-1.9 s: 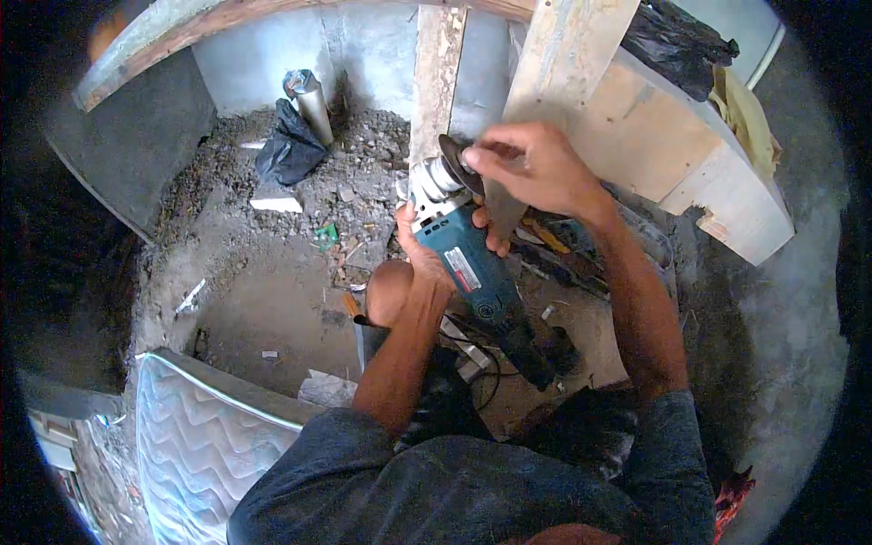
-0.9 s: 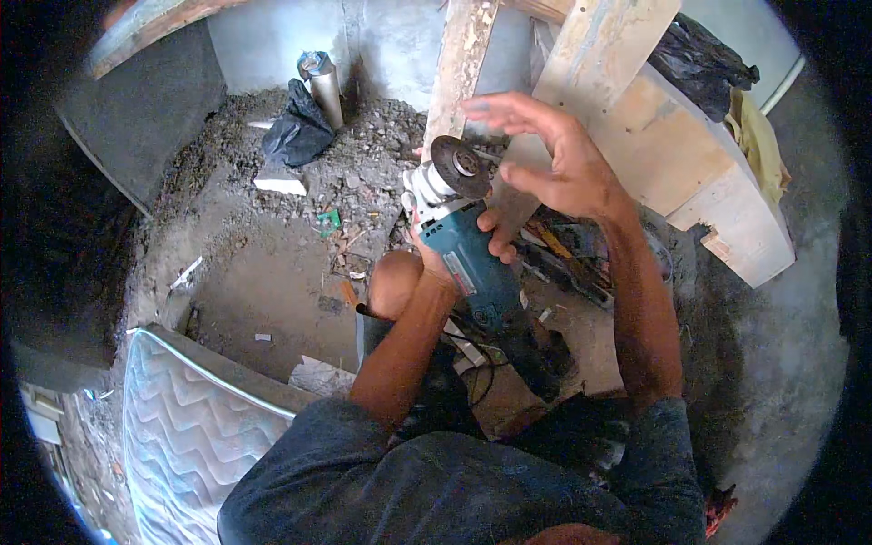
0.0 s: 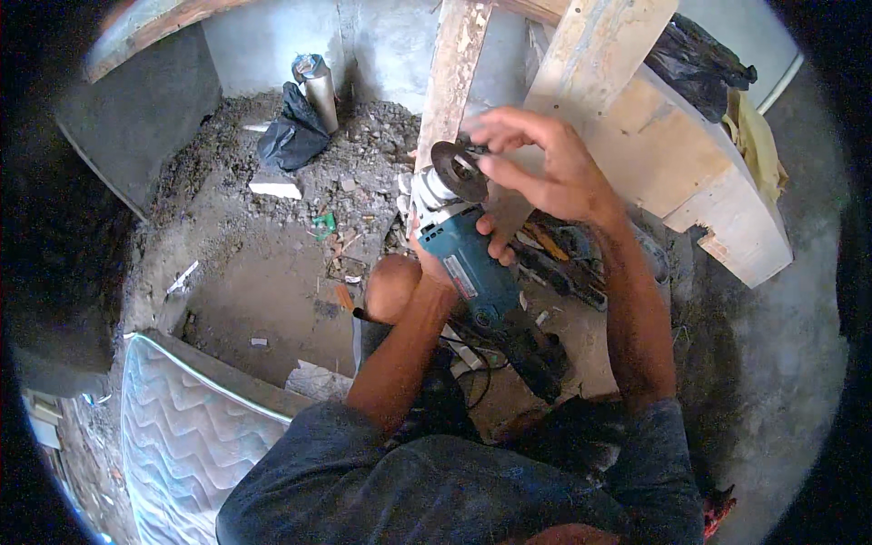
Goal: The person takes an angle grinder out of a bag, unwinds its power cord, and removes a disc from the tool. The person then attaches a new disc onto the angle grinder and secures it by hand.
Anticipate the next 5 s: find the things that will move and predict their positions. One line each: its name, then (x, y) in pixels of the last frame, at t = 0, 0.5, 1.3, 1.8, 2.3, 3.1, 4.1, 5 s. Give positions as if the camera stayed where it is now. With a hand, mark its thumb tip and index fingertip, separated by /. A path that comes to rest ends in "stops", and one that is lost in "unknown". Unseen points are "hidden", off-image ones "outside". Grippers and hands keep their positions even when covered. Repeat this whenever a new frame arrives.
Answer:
teal angle grinder: (476, 277) (478, 276) (474, 280) (479, 282) (474, 287) (427, 293) (459, 297) (471, 287)
dark worn grinding disc: (459, 172) (465, 171) (453, 177) (476, 167) (580, 211) (593, 310) (624, 323) hidden
metal lock nut with pin holes: (466, 166) (486, 146) hidden hidden hidden hidden hidden hidden
round metal flange washer: hidden hidden hidden hidden (435, 178) (410, 179) (465, 190) (472, 194)
left hand: (416, 201)/(476, 190) (417, 200)/(479, 200) (428, 207)/(481, 204) (447, 211)/(489, 211) (431, 212)/(468, 203) (404, 230)/(422, 230) (433, 214)/(474, 228) (467, 241)/(472, 228)
right hand: (480, 156)/(475, 136) (488, 147)/(480, 152) (495, 184)/(485, 188) (515, 175)/(504, 173) (602, 222)/(594, 218) (593, 322)/(588, 326) (637, 319)/(632, 317) (622, 312)/(626, 307)

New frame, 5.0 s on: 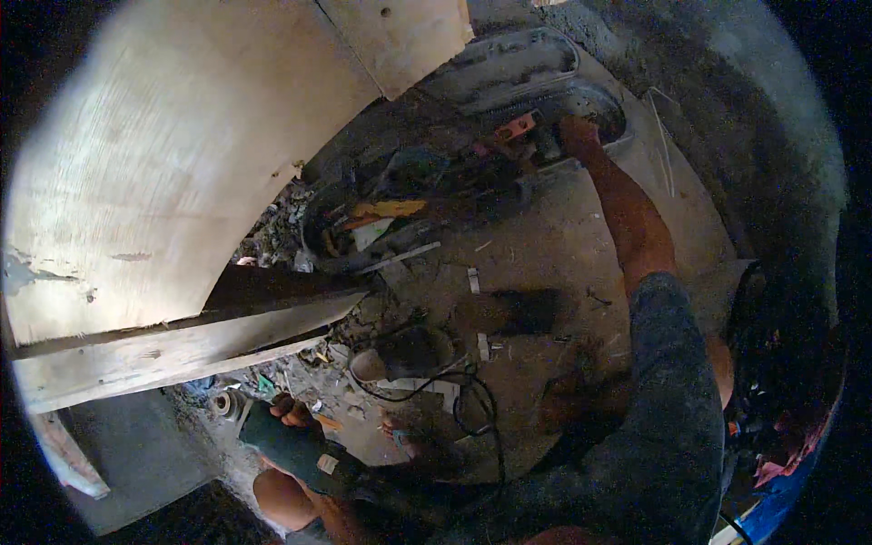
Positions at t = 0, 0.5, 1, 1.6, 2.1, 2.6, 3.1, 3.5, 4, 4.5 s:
teal angle grinder: (316, 459) (317, 460) (316, 462) (309, 463) (298, 493) (285, 513) (282, 516) (287, 511) (280, 511) (282, 503)
silver cutting disc: hidden hidden (561, 104) (427, 336) (374, 339) (401, 337) (420, 329) (412, 344) stops
round metal flange washer: (225, 403) (225, 403) (223, 409) (217, 425) (201, 469) (198, 506) (198, 507) (200, 500) (195, 501) (196, 491)
left hand: (264, 450)/(266, 403) (259, 448)/(268, 410) (248, 455)/(256, 414) (235, 457)/(252, 428) (228, 481)/(227, 473) (231, 516)/(221, 498) (235, 518)/(221, 492) (239, 515)/(224, 486) (233, 518)/(222, 487) (237, 510)/(221, 472)
right hand: (566, 134)/(565, 123) (556, 132)/(548, 120) (590, 88)/(593, 92) (517, 214)/(524, 209) (427, 273)/(424, 271) (438, 306)/(443, 308) (460, 303)/(465, 301) (451, 319)/(460, 308) (491, 282)/(492, 270) (476, 288)/(484, 273)

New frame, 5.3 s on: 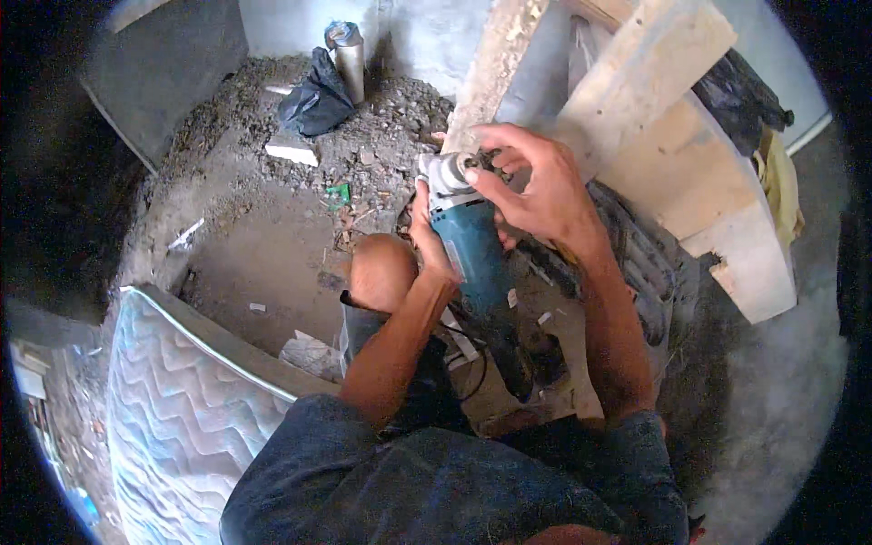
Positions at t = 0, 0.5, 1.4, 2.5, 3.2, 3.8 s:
teal angle grinder: (480, 270) (480, 266) (472, 269) (417, 272) (459, 277) (463, 279)
round metal flange washer: (469, 166) (465, 161) (486, 140) hidden hidden hidden
left hand: (409, 185)/(487, 191) (413, 184)/(483, 192) (406, 184)/(475, 188) (404, 165)/(419, 181) (459, 197)/(462, 203) (451, 210)/(466, 201)
right hand: (482, 176)/(486, 136) (464, 176)/(462, 150) (493, 152)/(482, 130) (675, 319)/(669, 318) (631, 319)/(635, 320) (661, 327)/(666, 329)

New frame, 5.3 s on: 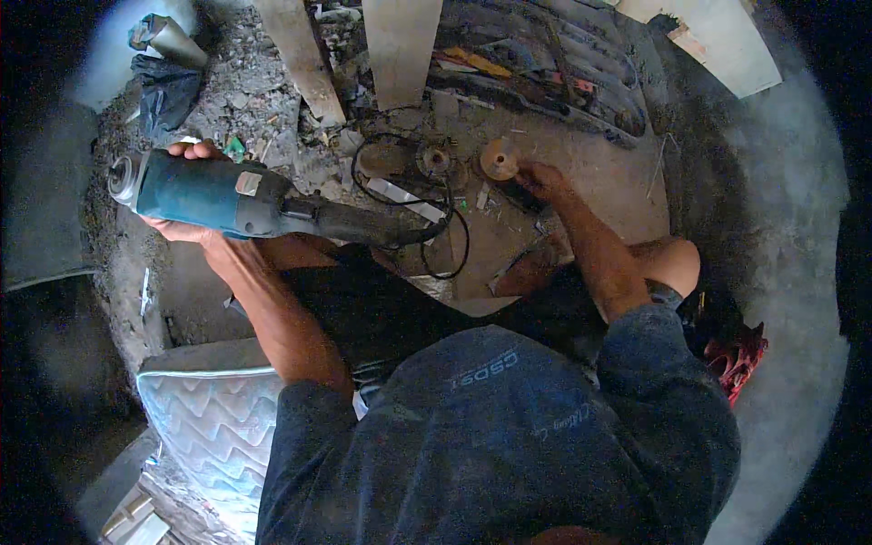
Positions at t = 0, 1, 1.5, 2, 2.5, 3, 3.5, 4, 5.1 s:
teal angle grinder: (237, 199) (245, 196) (273, 171) (275, 182) (273, 181) (274, 173) (277, 178) (271, 183) (284, 175)
orange-brown abrasive disc: (500, 159) (477, 164) stops
metal lock nut with pin holes: hidden hidden hidden hidden hidden hidden (249, 78) (205, 101) (221, 154)
left hand: (135, 209)/(156, 164) (139, 199)/(170, 145) (156, 176)/(193, 125) (167, 182)/(213, 121) (172, 182)/(214, 129) (170, 177)/(222, 118) (169, 182)/(221, 120) (165, 189)/(211, 129) (176, 177)/(189, 127)
right hand: (518, 162)/(511, 161) (515, 151)/(510, 150) (530, 150)/(525, 146) (502, 166)/(504, 161) (495, 172)/(502, 166) (453, 88)/(452, 84) (278, 72)/(230, 87) (216, 116)/(202, 97) (237, 154)/(236, 132)

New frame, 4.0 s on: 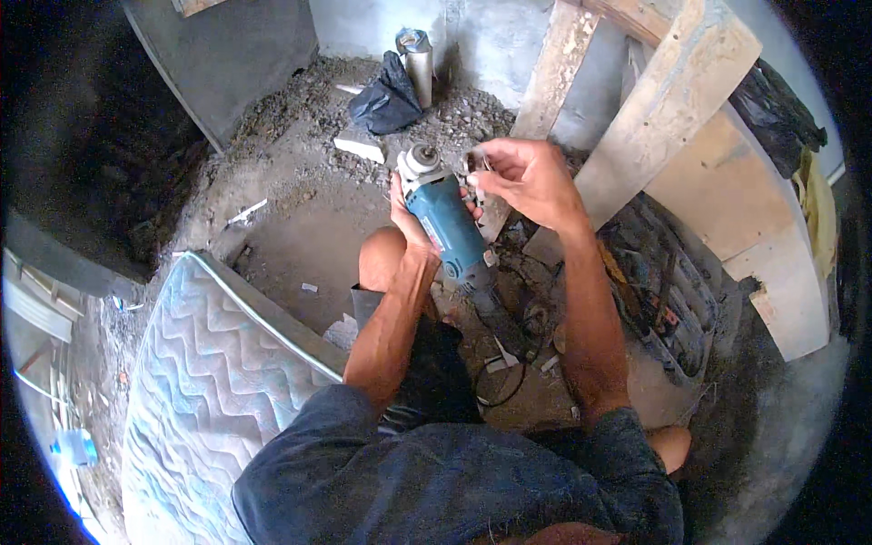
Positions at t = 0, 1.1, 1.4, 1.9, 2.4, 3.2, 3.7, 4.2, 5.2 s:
metal lock nut with pin holes: (476, 163) (463, 206) (457, 206) (444, 203) (444, 203) (449, 204) (458, 205) (459, 205) (468, 208)
round metal flange washer: hidden (483, 204) (475, 204) (506, 192) (527, 194) (520, 188) (496, 165) (511, 179) (517, 181)
left hand: (386, 177)/(451, 177) (400, 178)/(440, 160) (401, 178)/(437, 160) (387, 188)/(448, 179) (387, 184)/(442, 179) (389, 184)/(447, 178) (397, 182)/(455, 178) (398, 181)/(456, 177) (404, 178)/(463, 177)
right hand: (477, 180)/(474, 158) (473, 216)/(482, 203) (465, 217)/(467, 197) (518, 187)/(491, 174) (555, 189)/(520, 173) (539, 187)/(514, 169) (514, 162)/(492, 150) (507, 191)/(499, 166) (518, 189)/(511, 172)

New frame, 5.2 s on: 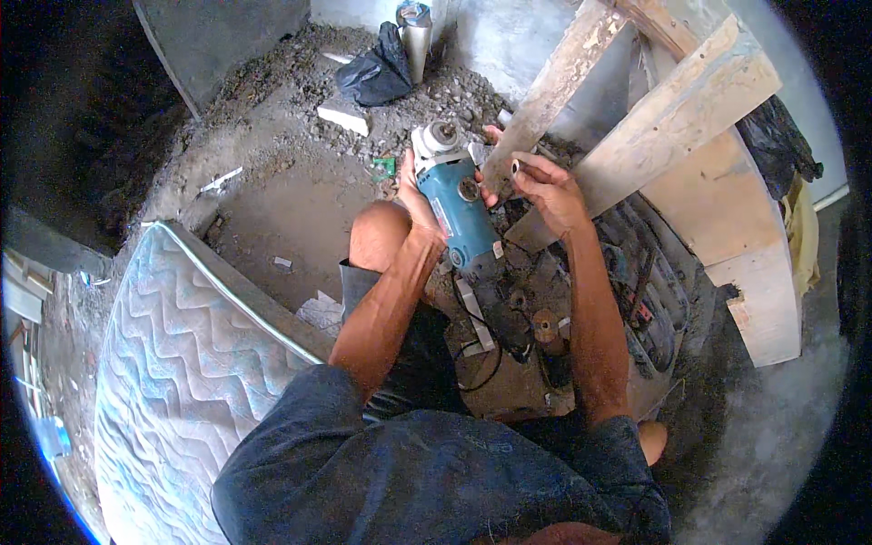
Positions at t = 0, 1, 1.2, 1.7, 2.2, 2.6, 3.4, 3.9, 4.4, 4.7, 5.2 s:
teal angle grinder: (467, 233) (469, 234) (469, 232) (468, 233) (471, 234) (472, 234) (457, 229) (413, 219) (446, 222) (464, 231) (465, 237)
silver cutting disc: (519, 301) (519, 301) (519, 301) (519, 301) (519, 301) (519, 301) (519, 301) (519, 301) (523, 300) (527, 306) (535, 146)
metal lock nut with pin holes: (467, 189) (475, 194) (478, 194) (478, 195) (480, 196) (479, 194) (456, 180) (397, 165) (437, 173) (457, 186) (460, 193)
round metal flange washer: (516, 168) (479, 127) (468, 128) (467, 130) (457, 135) (451, 137) (431, 124) (382, 116) (415, 115) (437, 128) (441, 133)
left hand: (402, 152)/(465, 158) (408, 153)/(468, 160) (412, 153)/(472, 158) (415, 152)/(474, 159) (417, 153)/(476, 157) (413, 150)/(475, 152) (393, 151)/(458, 157) (361, 149)/(411, 140) (389, 149)/(444, 148) (391, 155)/(451, 156) (405, 155)/(469, 159)
right hand: (517, 175)/(511, 158) (480, 145)/(479, 109) (468, 144)/(466, 104) (468, 145)/(466, 106) (463, 147)/(463, 104) (468, 145)/(463, 98) (563, 152)/(544, 153) (527, 305)/(536, 289) (527, 299)/(530, 296) (530, 317)/(535, 308) (566, 160)/(553, 155)

